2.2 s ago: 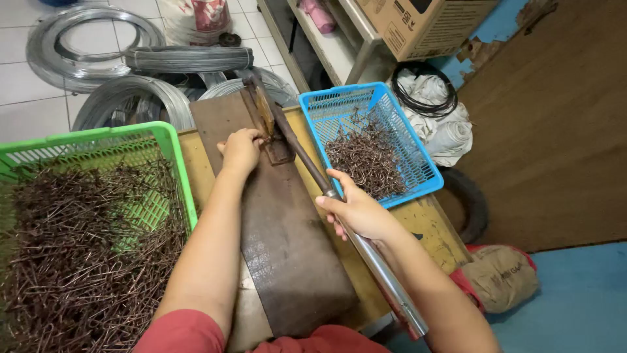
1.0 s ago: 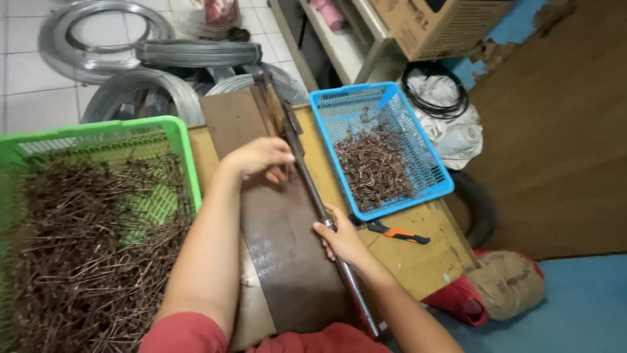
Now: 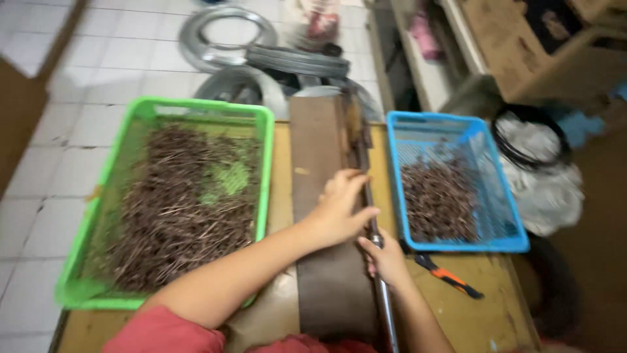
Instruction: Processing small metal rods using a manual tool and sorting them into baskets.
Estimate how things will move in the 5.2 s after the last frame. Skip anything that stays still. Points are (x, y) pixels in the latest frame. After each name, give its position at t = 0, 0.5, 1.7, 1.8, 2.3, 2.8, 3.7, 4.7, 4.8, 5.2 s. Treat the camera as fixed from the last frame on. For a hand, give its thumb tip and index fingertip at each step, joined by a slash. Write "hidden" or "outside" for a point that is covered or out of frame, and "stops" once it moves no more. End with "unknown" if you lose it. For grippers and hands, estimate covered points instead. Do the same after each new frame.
long metal press lever: (373, 230) (376, 224) (377, 228) (376, 227) (378, 233) (402, 201) (397, 196) (385, 220) stops
small bent copper rod: hidden hidden (223, 163) (227, 163) (243, 174) (320, 147) (343, 139) (345, 137) stops
left hand: (376, 210)/(368, 179) (258, 213)/(250, 192) (219, 160)/(218, 156) (222, 167)/(220, 155) (243, 172)/(243, 163) (313, 150)/(313, 145) (339, 137)/(341, 137) (343, 137)/(343, 131) stops
right hand: (361, 240)/(364, 232) (364, 236)/(363, 224) (363, 237)/(364, 225) (363, 237)/(364, 226) (364, 241)/(373, 223) (399, 203)/(397, 187) (390, 201)/(388, 186) (374, 226)/(381, 205) stops

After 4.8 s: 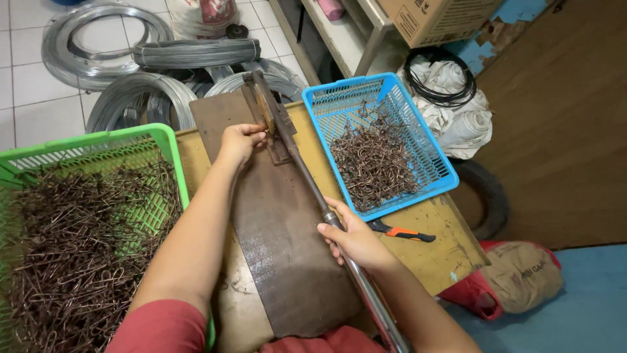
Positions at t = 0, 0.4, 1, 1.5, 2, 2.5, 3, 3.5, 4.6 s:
long metal press lever: (329, 216) (329, 218) (325, 219) (324, 221) (323, 221) stops
left hand: (266, 132)/(263, 125) (269, 134)/(266, 127) (269, 134)/(267, 127) (266, 135)/(266, 128) (265, 135)/(264, 128) (352, 170)/(343, 134) (354, 172)/(346, 146) (351, 175)/(346, 150) (351, 174)/(351, 146)
right hand: (320, 227)/(322, 200) (320, 229)/(322, 202) (317, 228)/(319, 204) (313, 229)/(317, 204) (312, 229)/(316, 203) (311, 227)/(316, 203) (302, 226)/(309, 230) (306, 228)/(314, 229) (308, 227)/(317, 232)

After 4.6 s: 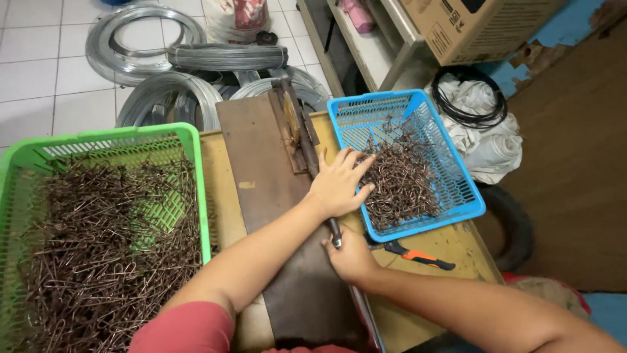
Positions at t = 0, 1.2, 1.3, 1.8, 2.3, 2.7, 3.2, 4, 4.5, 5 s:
long metal press lever: (334, 230) (334, 232) (335, 233) (336, 233) (348, 216) (353, 208) (338, 229) (334, 232) (334, 229) (337, 223)
small bent copper rod: hidden hidden hidden (288, 141) (287, 145) (297, 156) (286, 139) hidden hidden hidden
left hand: (372, 187)/(374, 159) (351, 168)/(344, 141) (314, 153)/(304, 132) (283, 142)/(287, 137) (283, 145)/(285, 145) (293, 154)/(295, 151) (287, 131)/(283, 131) (365, 175)/(357, 153) (247, 199)/(225, 170) (134, 222)/(112, 191)
right hand: (322, 237)/(331, 243) (319, 239)/(327, 245) (321, 240)/(327, 245) (321, 243)/(328, 230) (343, 197)/(335, 220) (352, 181)/(335, 203) (324, 229)/(325, 227) (317, 236)/(322, 232) (318, 241)/(327, 224) (322, 238)/(329, 224)

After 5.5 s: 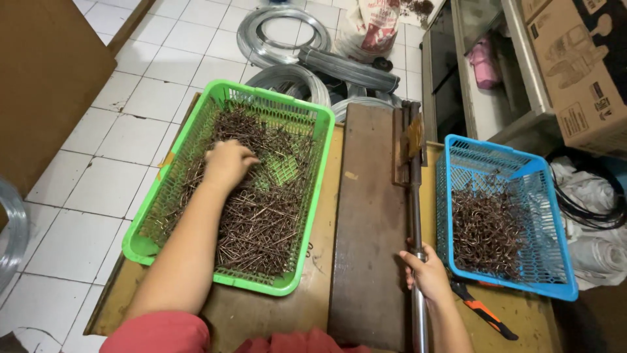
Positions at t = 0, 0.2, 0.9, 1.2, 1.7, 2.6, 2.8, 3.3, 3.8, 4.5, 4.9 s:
long metal press lever: (418, 245) (418, 244) (418, 243) (418, 243) (418, 246) (461, 215) (455, 218) (429, 244) (424, 245) stops
small bent copper rod: hidden (297, 179) (270, 144) (279, 155) (277, 151) (387, 146) (391, 150) (394, 151) (397, 152) hidden hidden
left hand: (261, 162)/(256, 161) (299, 183)/(296, 180) (266, 144)/(272, 138) (275, 156)/(279, 151) (275, 148)/(278, 143) (380, 142)/(381, 139) (391, 145)/(391, 144) (396, 147)/(395, 145) (396, 148)/(396, 146) (479, 236)/(484, 207) (478, 236)/(487, 210)
right hand: (401, 253)/(407, 244) (401, 252)/(407, 242) (402, 252)/(407, 242) (403, 251)/(411, 244) (408, 249)/(419, 229) (469, 207)/(446, 198) (462, 211)/(443, 202) (415, 245)/(423, 223) (414, 246)/(423, 225) (410, 243)/(414, 236) (403, 238)/(409, 251)

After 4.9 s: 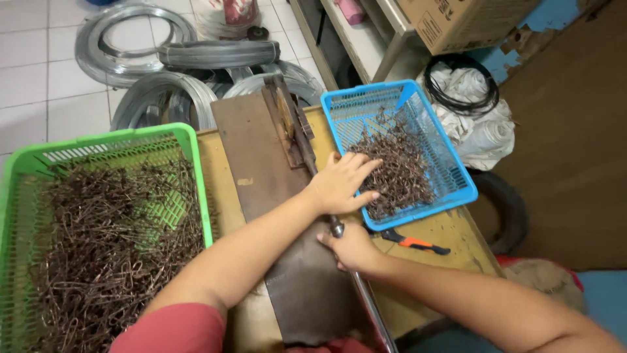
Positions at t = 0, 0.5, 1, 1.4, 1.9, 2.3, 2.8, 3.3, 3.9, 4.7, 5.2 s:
long metal press lever: (335, 225) (332, 227) (336, 231) (335, 230) (337, 231) (345, 230) (351, 217) (336, 230) (334, 237) (340, 220) (339, 221)
small bent copper rod: hidden hidden hidden hidden (285, 139) (284, 138) (296, 162) (295, 146) hidden hidden hidden
left hand: (379, 196)/(379, 163) (372, 199)/(377, 167) (372, 200)/(378, 170) (373, 197)/(375, 166) (282, 143)/(282, 133) (281, 137)/(283, 136) (292, 160)/(293, 159) (296, 140)/(296, 144) (389, 213)/(389, 189) (173, 240)/(153, 228) (193, 253)/(195, 246)
right hand: (315, 230)/(326, 240) (319, 226)/(326, 234) (323, 230)/(329, 234) (325, 235)/(328, 241) (324, 241)/(330, 238) (332, 237)/(338, 216) (337, 228)/(343, 200) (325, 241)/(331, 216) (321, 240)/(324, 249) (332, 236)/(334, 220) (331, 237)/(334, 225)

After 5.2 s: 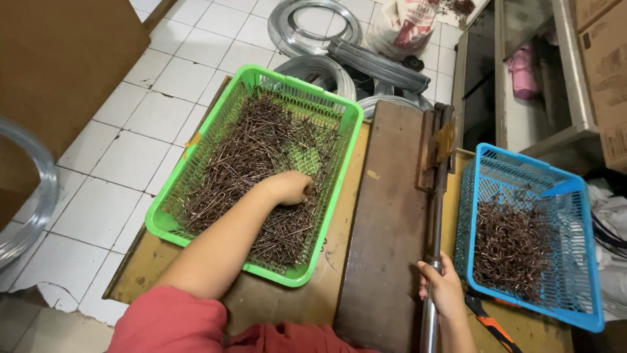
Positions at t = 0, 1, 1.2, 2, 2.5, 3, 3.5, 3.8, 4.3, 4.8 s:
long metal press lever: (434, 255) (434, 257) (435, 258) (435, 257) (435, 257) (449, 260) (496, 239) (486, 242) (455, 257) (452, 259)
small bent copper rod: hidden (302, 149) (300, 145) (318, 152) (311, 145) (346, 152) (412, 155) (423, 155) (423, 152) (417, 152)
left hand: (304, 201)/(307, 198) (301, 147)/(302, 153) (300, 143)/(301, 145) (311, 159)/(318, 138) (310, 149)/(316, 138) (343, 153)/(350, 151) (411, 154)/(411, 153) (421, 153)/(420, 152) (424, 155)/(420, 144) (414, 146)/(403, 141)
right hand: (419, 264)/(426, 255) (418, 264)/(426, 253) (418, 264)/(427, 252) (419, 263)/(425, 250) (418, 264)/(424, 254) (442, 264)/(449, 242) (492, 248)/(488, 222) (480, 250)/(479, 222) (443, 264)/(455, 237) (443, 264)/(453, 240)

